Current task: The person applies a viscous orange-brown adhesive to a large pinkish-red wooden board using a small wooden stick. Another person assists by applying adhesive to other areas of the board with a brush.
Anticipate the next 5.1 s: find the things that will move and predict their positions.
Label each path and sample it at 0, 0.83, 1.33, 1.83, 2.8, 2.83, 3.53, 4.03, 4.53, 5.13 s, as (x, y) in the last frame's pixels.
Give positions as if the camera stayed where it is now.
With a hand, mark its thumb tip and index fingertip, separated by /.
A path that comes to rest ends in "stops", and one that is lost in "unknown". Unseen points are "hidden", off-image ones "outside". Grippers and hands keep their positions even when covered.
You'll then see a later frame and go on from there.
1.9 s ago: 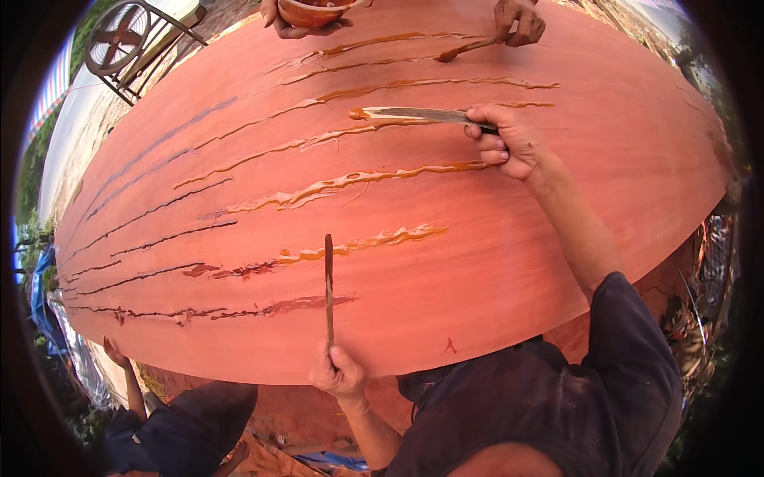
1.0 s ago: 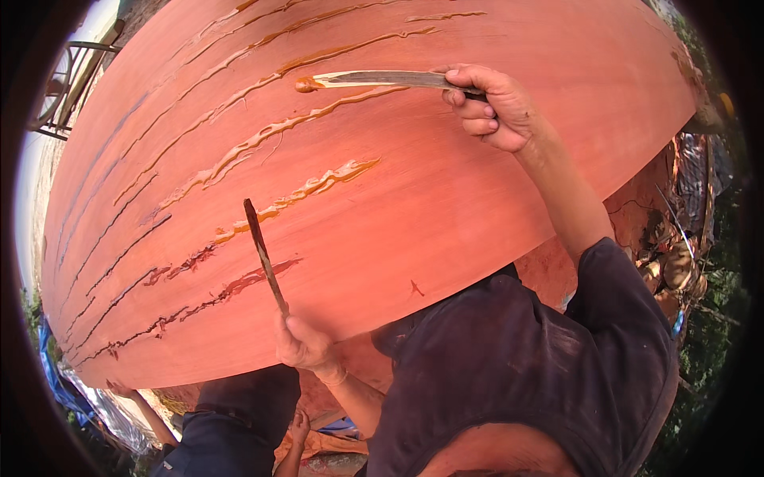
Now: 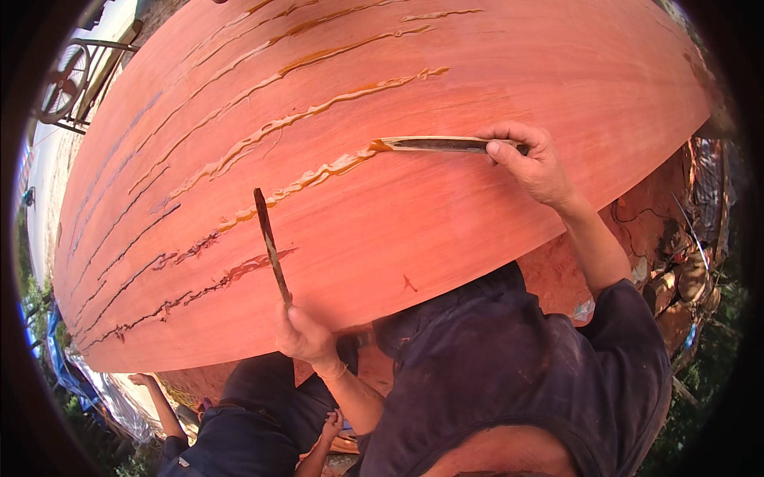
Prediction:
wide pale bamboo spatula: (444, 144) (454, 159) (459, 164) (448, 146) (342, 79) (339, 81) (237, 82) (186, 105) (209, 98) (242, 86)
thin dark-stained wooden stick: (272, 248) (278, 245) (282, 244) (286, 245) (273, 271) (273, 273) (286, 277) stops
left hand: (289, 309)/(280, 294) (294, 305)/(286, 288) (295, 304)/(288, 287) (295, 305)/(290, 285) (292, 325)/(288, 310) stops
right hand: (491, 145)/(479, 141) (505, 176)/(491, 168) (512, 179)/(499, 170) (506, 162)/(494, 152) (405, 78)/(391, 76) (393, 78)/(380, 77) (259, 64)/(267, 63) (200, 82)/(205, 75) (230, 79)/(245, 72) (272, 79)/(269, 74)

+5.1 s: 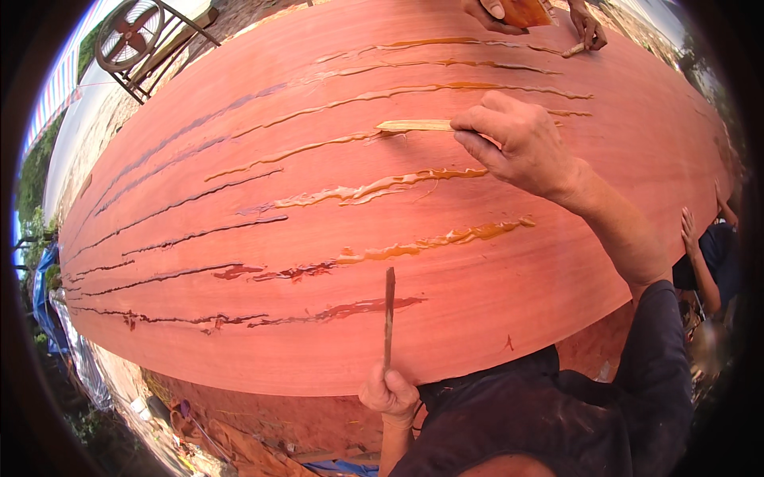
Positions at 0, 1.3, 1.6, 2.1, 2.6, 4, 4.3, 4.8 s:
wide pale bamboo spatula: (430, 125) (428, 141) (442, 137) (448, 137) (507, 158) (480, 160) (465, 160) (436, 163)
right hand: (466, 134)/(464, 127) (459, 145)/(454, 142) (479, 135)/(472, 145) (481, 137)/(473, 142) (539, 169)/(528, 168) (509, 178)/(500, 172) (497, 177)/(487, 172) (467, 179)/(458, 176)

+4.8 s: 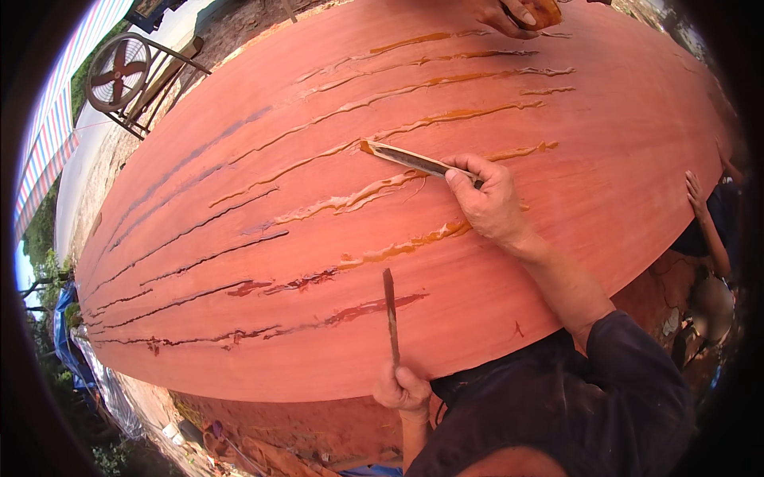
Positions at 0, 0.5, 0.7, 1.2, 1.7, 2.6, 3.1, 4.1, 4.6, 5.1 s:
wide pale bamboo spatula: (420, 162) (410, 165) (445, 174) (584, 169) (605, 146) (548, 252) (547, 256) (551, 253) (553, 257) (532, 275)
thin dark-stained wooden stick: (392, 318) (392, 317) (375, 317) (331, 322) (325, 329) (334, 319) (341, 313) (341, 307) stops
left hand: (397, 369)/(390, 354) (397, 368)/(390, 353) (389, 370)/(381, 354) (365, 365)/(349, 352) (360, 367)/(343, 356) (369, 365)/(360, 351) stops
right hand: (452, 173)/(444, 171) (458, 175)/(448, 171) (498, 192)/(486, 188) (613, 187)/(605, 187) (627, 163)/(620, 159) (580, 260)/(571, 255) (577, 272)/(574, 263) (584, 269)/(581, 264) (585, 275)/(582, 270) (555, 290)/(558, 292)

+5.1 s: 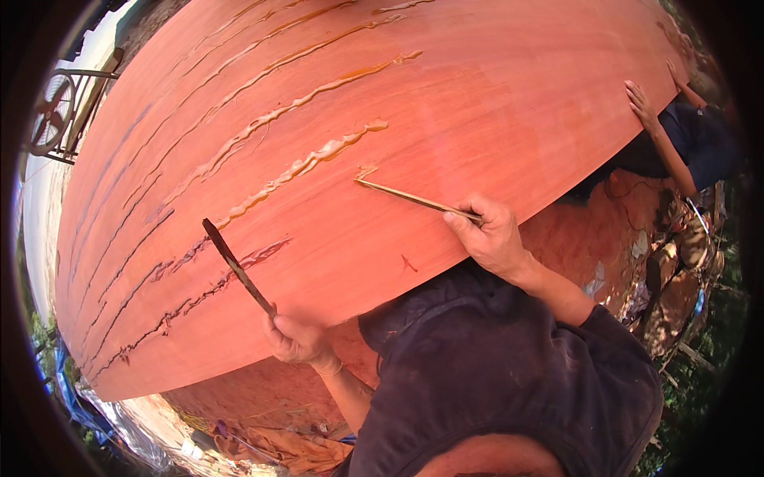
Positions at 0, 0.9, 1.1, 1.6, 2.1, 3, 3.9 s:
wide pale bamboo spatula: (418, 200) (453, 171) (455, 172) (445, 183) (402, 197) (445, 192) (394, 206)
right hand: (450, 215)/(458, 216) (488, 179)/(492, 195) (492, 194)/(488, 188) (473, 210)/(466, 190) (438, 228)/(433, 203) (476, 215)/(467, 199) (439, 237)/(422, 219)

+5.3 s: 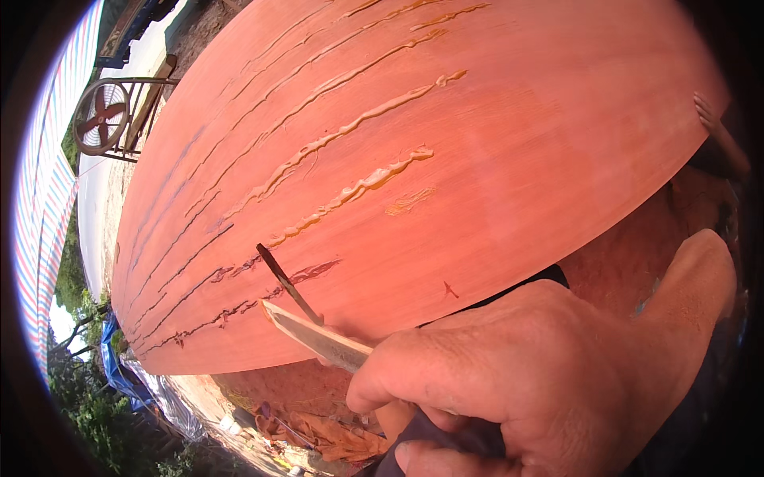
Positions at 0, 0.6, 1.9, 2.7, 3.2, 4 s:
wide pale bamboo spatula: (325, 342) (387, 265) (399, 104) (395, 128) (397, 134) (406, 55)
thin dark-stained wooden stick: (289, 286) (285, 289) (307, 293) (309, 294) (301, 292) (309, 289)
right hand: (381, 397)/(333, 376) (455, 251)/(410, 230) (433, 94)/(420, 92) (458, 129)/(420, 124) (444, 148)/(422, 140) (450, 46)/(441, 47)

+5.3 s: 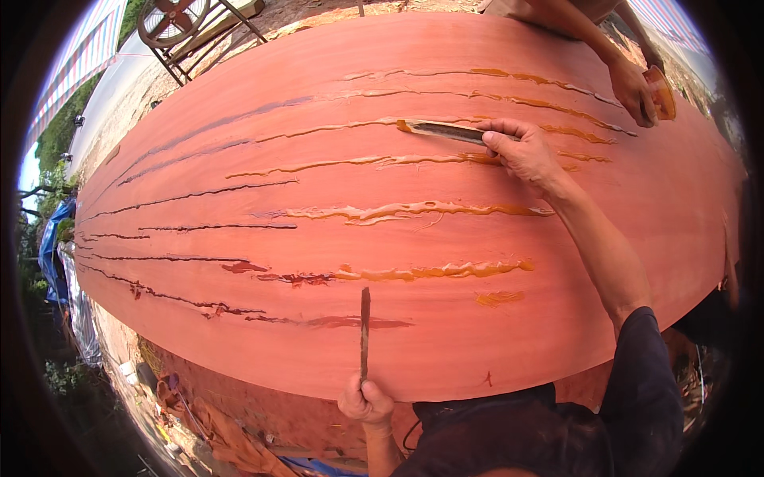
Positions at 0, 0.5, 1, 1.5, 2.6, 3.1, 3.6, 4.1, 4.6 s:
wide pale bamboo spatula: (454, 132) (418, 140) (466, 144) (370, 141) (336, 139) (294, 124) (547, 192) (612, 209) (603, 200)
thin dark-stained wooden stick: (364, 335) (369, 335) (374, 332) (378, 326) (386, 331) (373, 332) (331, 320) (307, 321) (302, 322)
left hand: (366, 382)/(360, 369) (368, 380)/(363, 370) (370, 381)/(364, 369) (370, 378)/(367, 366) (374, 379)/(370, 369) (367, 382)/(363, 369) (345, 372)/(338, 355) (332, 372)/(324, 358) (325, 370)/(315, 358)
right hand: (484, 133)/(475, 129) (459, 140)/(451, 137) (508, 152)/(498, 148) (404, 135)/(400, 134) (360, 127)/(356, 126) (328, 112)/(329, 112) (583, 214)/(573, 212) (627, 232)/(621, 223) (615, 229)/(613, 216)

